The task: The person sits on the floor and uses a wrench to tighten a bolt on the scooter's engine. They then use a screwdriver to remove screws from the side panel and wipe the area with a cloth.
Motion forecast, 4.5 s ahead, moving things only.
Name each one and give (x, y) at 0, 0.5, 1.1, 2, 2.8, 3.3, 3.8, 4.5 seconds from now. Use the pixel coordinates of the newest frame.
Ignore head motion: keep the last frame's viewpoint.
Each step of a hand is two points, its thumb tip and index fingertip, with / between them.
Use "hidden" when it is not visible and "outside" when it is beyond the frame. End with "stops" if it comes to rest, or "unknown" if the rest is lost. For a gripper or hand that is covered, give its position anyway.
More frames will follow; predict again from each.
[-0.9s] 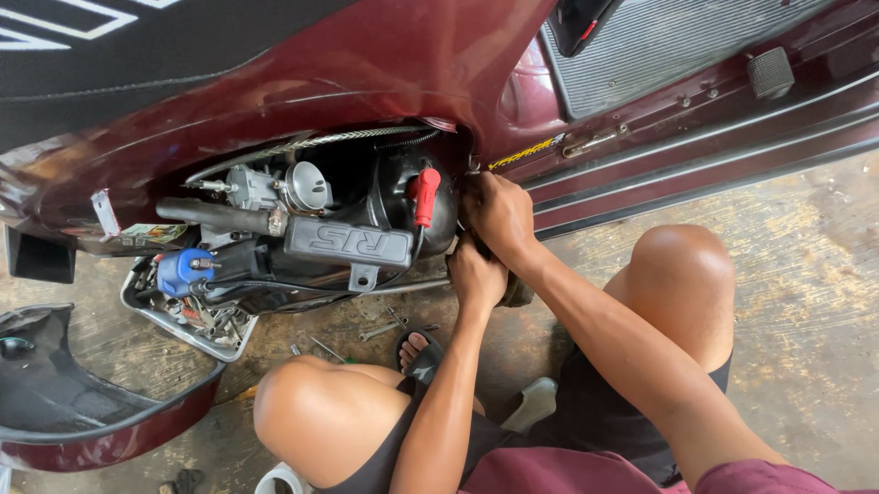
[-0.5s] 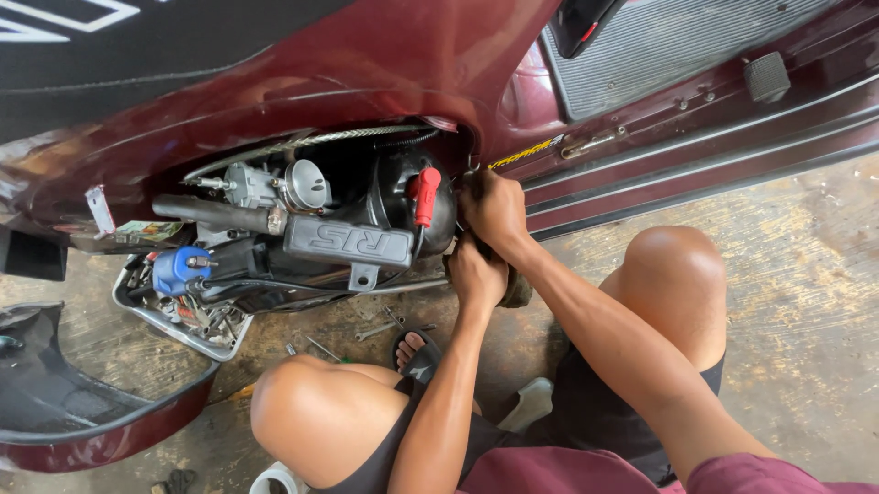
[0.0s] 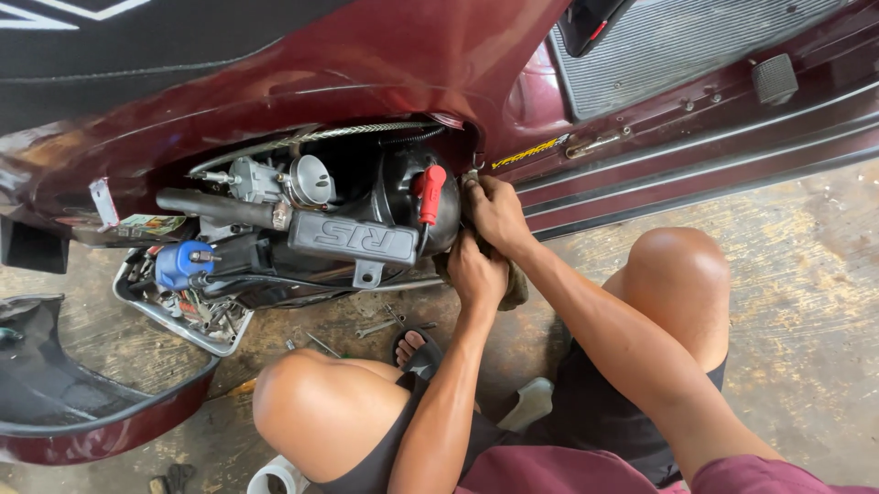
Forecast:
olive-brown cloth rag: (512, 287) (513, 285) (517, 280) (517, 279) (518, 277) (518, 277) (519, 279) (513, 260)
left hand: (494, 249)/(486, 238) (499, 248)/(487, 235) (505, 242)/(490, 238) (501, 244)/(491, 231) (504, 242)/(491, 232) (504, 233)/(491, 233) (510, 243)/(494, 235) (521, 253)/(503, 241)
right hand: (467, 182)/(463, 189) (469, 182)/(465, 195) (467, 186)/(467, 197) (468, 178)/(468, 187) (467, 181)/(467, 192) (470, 181)/(468, 191) (473, 180)/(470, 193) (497, 221)/(491, 213)

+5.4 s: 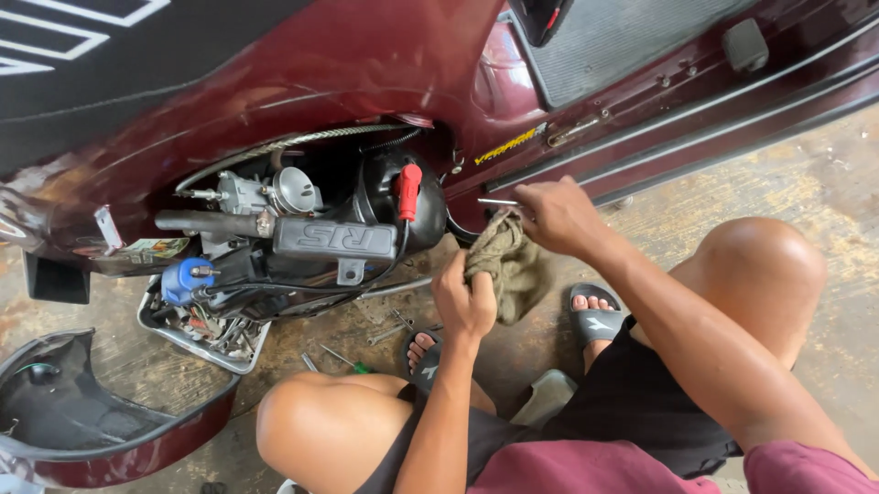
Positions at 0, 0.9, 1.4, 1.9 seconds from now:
olive-brown cloth rag: (510, 269) (507, 289) stops
thin metal wrench: (503, 203) (460, 184) (458, 183) (468, 190)
left hand: (482, 268)/(480, 281) (487, 308)/(491, 306) (487, 306)/(492, 305) (494, 307)/(501, 304)
right hand: (519, 217)/(532, 213) (456, 196)/(464, 211) (449, 197)/(450, 208) (471, 202)/(475, 218)

